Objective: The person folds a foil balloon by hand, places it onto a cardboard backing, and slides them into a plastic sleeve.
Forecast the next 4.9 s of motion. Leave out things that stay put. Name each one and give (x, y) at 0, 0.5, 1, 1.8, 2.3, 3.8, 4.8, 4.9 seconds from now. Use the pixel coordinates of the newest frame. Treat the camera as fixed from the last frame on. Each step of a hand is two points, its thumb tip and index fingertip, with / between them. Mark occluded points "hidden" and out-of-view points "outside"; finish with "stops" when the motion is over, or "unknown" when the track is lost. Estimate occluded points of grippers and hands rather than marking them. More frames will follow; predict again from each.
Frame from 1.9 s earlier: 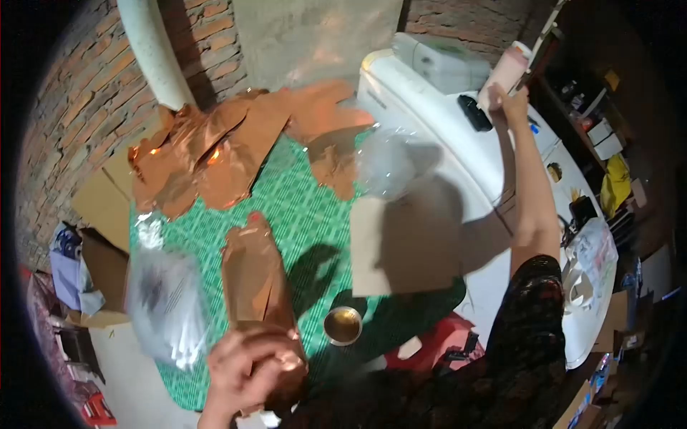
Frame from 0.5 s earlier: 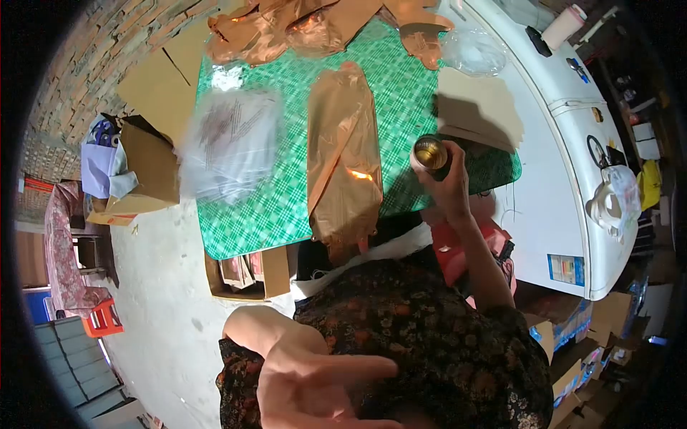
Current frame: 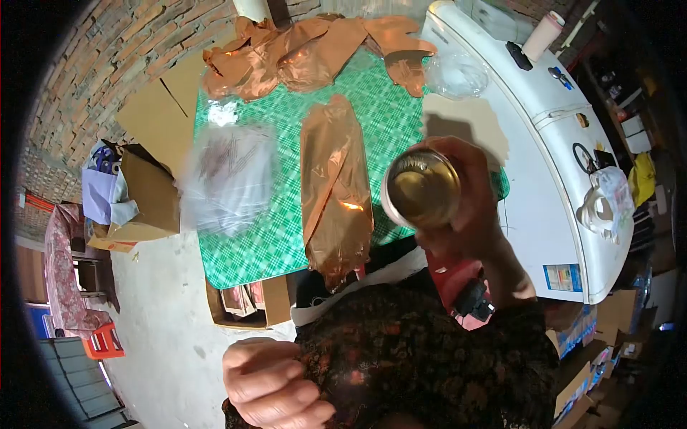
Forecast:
small pink steel-lined cup: (421, 189) (431, 390) (558, 286) (561, 266) (532, 122) (550, 81) stops
left hand: outside/(319, 405) (267, 361)/(250, 347) (261, 343)/(252, 332) (253, 318)/(248, 311) (263, 315)/(248, 277) (282, 226)/(285, 207) (348, 175)/(350, 147) (348, 176)/(349, 149)
right hand: (404, 235)/(431, 145) (449, 397)/(449, 324) outside/(544, 395) (488, 419)/(573, 335) (546, 141)/(530, 99) (450, 166)/(448, 150) (367, 237)/(359, 205) (368, 238)/(359, 206)

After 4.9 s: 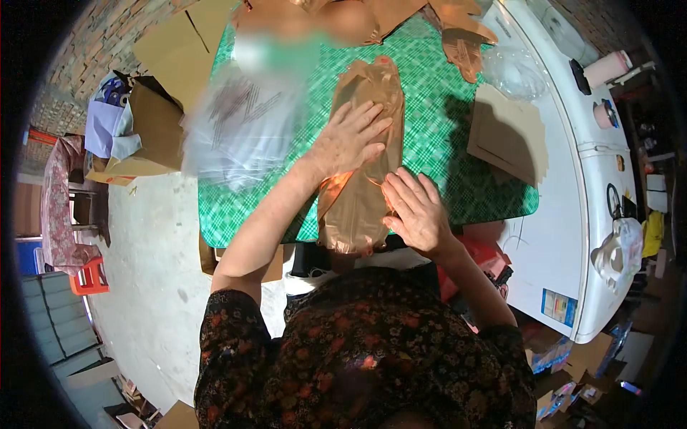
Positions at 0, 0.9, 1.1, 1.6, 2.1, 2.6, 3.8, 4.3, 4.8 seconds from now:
copper foil balloon: (361, 168) (411, 160) (368, 218) stops
cardboard backing card: (506, 133) (512, 133) (512, 136) (486, 158) (401, 126) (413, 124) (377, 80) (370, 98) (368, 100)
left hand: (381, 149)/(389, 119) (417, 150)/(427, 122) (437, 161)/(447, 142) (472, 141)/(473, 152) (370, 127)/(365, 134) (359, 116)/(365, 114) (316, 90)/(311, 89) (326, 100)/(318, 84) (326, 107)/(320, 92)
right hand: (388, 223)/(387, 186) (500, 167)/(501, 157) (500, 166)/(504, 158) (477, 193)/(489, 164) (441, 147)/(444, 126) (458, 142)/(453, 134) (431, 106)/(429, 109) (409, 110)/(419, 93) (408, 113)/(418, 96)

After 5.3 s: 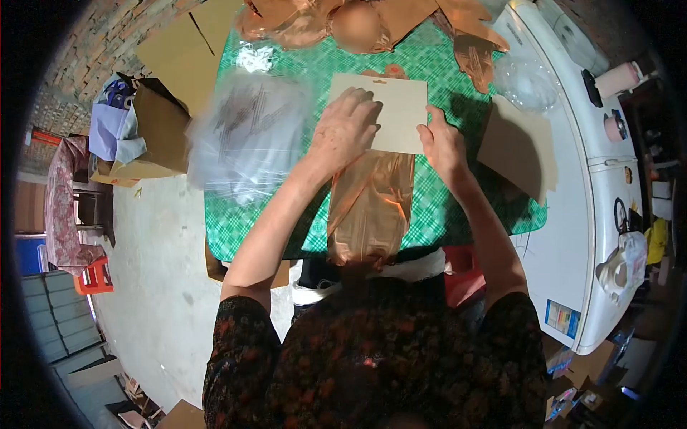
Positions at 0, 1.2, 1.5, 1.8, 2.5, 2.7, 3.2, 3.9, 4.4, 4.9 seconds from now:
copper foil balloon: (371, 198) (367, 201) (367, 196) (384, 109) (384, 109) (382, 109) (384, 113) (387, 151) stops
cardboard backing card: (381, 114) (379, 117) (378, 116) (379, 117) (380, 117) (379, 118) (378, 122) (381, 160) stops
left hand: (375, 128)/(377, 102) (382, 137)/(386, 112) (361, 117)/(368, 89) (356, 94)/(368, 95) (353, 93)/(370, 111) (352, 92)/(369, 120) (369, 149)/(366, 126) (368, 202)/(351, 193) (362, 187)/(351, 183) (360, 183)/(349, 185)
right hand: (419, 127)/(428, 108) (378, 245)/(367, 230) (394, 224)/(376, 204) (409, 93)/(401, 98) (414, 70)/(394, 82) (421, 96)/(402, 105) (403, 134)/(402, 139) (414, 166)/(412, 173) (418, 171)/(421, 163) (425, 191)/(433, 172)

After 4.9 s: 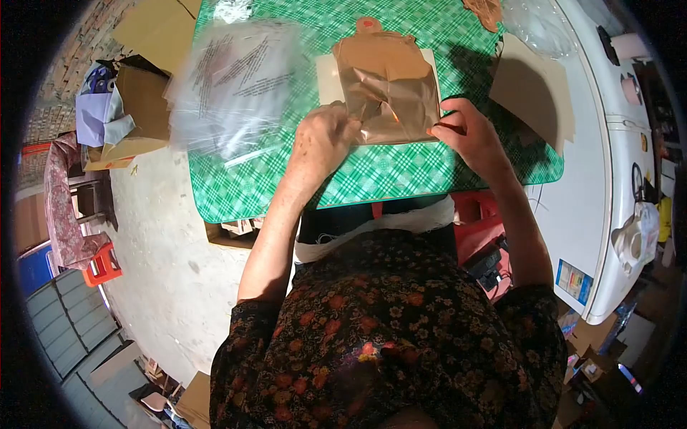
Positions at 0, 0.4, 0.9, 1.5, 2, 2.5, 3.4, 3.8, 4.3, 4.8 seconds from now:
copper foil balloon: (386, 88) (387, 88) (387, 87) (390, 79) (387, 79) (386, 79) (395, 95) (388, 82) (378, 62) (381, 79)
left hand: (356, 122)/(345, 126) (357, 121)/(347, 124) (358, 121)/(347, 120) (412, 151)/(408, 93) (419, 150)/(407, 98) (420, 150)/(407, 99) unknown
right hand: (433, 131)/(440, 110) (428, 132)/(439, 123) (429, 125)/(437, 125) (427, 122)/(435, 121) (430, 113)/(437, 115) (426, 69)/(434, 72) (347, 65)/(345, 65) (346, 40)/(332, 30) (377, 125)/(354, 85) (372, 63)/(350, 38)

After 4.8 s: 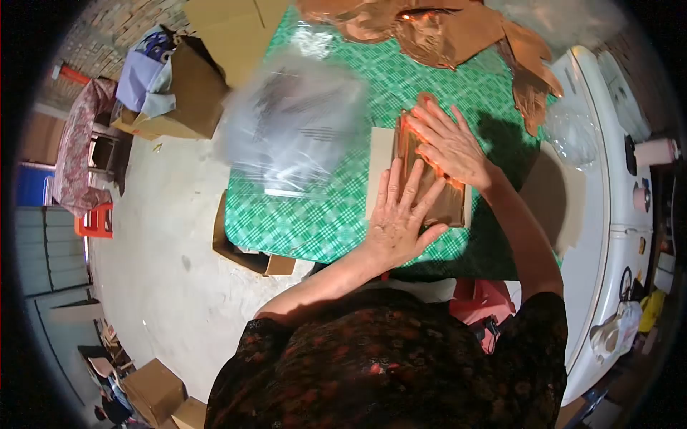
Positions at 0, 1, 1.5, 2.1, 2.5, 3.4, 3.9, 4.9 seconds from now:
left hand: (442, 225)/(442, 177) (309, 134)/(302, 108) (419, 191)/(433, 146) (432, 206)/(437, 163) (430, 199)/(440, 163) (427, 193)/(436, 157) (435, 194)/(442, 157) (437, 197)/(439, 157)
right hand: (424, 146)/(412, 117) (423, 147)/(412, 118) (423, 147)/(412, 116) (436, 189)/(442, 149) (417, 266)/(449, 228) (409, 238)/(450, 196) (411, 237)/(449, 195) (434, 135)/(446, 136)

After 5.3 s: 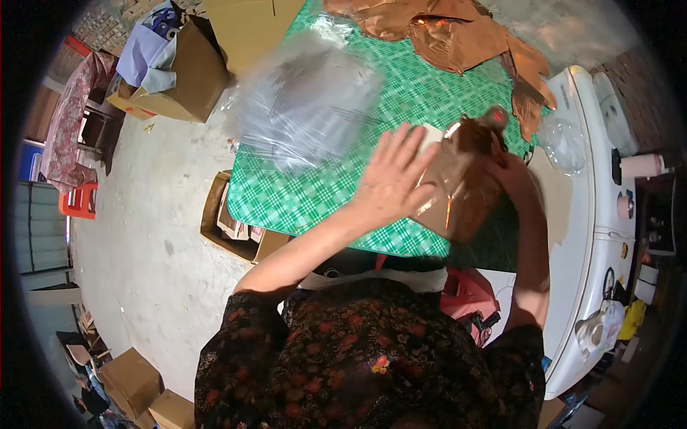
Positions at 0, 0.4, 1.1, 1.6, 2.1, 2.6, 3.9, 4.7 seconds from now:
copper foil balloon: (462, 180) (461, 215) (448, 221) (447, 220) (441, 218) (474, 158) (431, 220) (434, 221)
cardboard backing card: (447, 180) (445, 213) (433, 217) (431, 216) (427, 214) (459, 152) (431, 207) (435, 210)
left hand: (429, 188)/(433, 143) (370, 174)/(367, 139) (332, 126)/(324, 90) (331, 129)/(332, 107) (341, 150)/(334, 100) (385, 148)/(380, 84) (458, 188)/(479, 176) unknown
right hand: (481, 161)/(485, 164) (488, 201)/(488, 204) (477, 200)/(478, 208) (475, 199)/(479, 208) (473, 199)/(477, 210) (507, 155)/(506, 155) (440, 253)/(441, 244) (480, 226)/(482, 201)

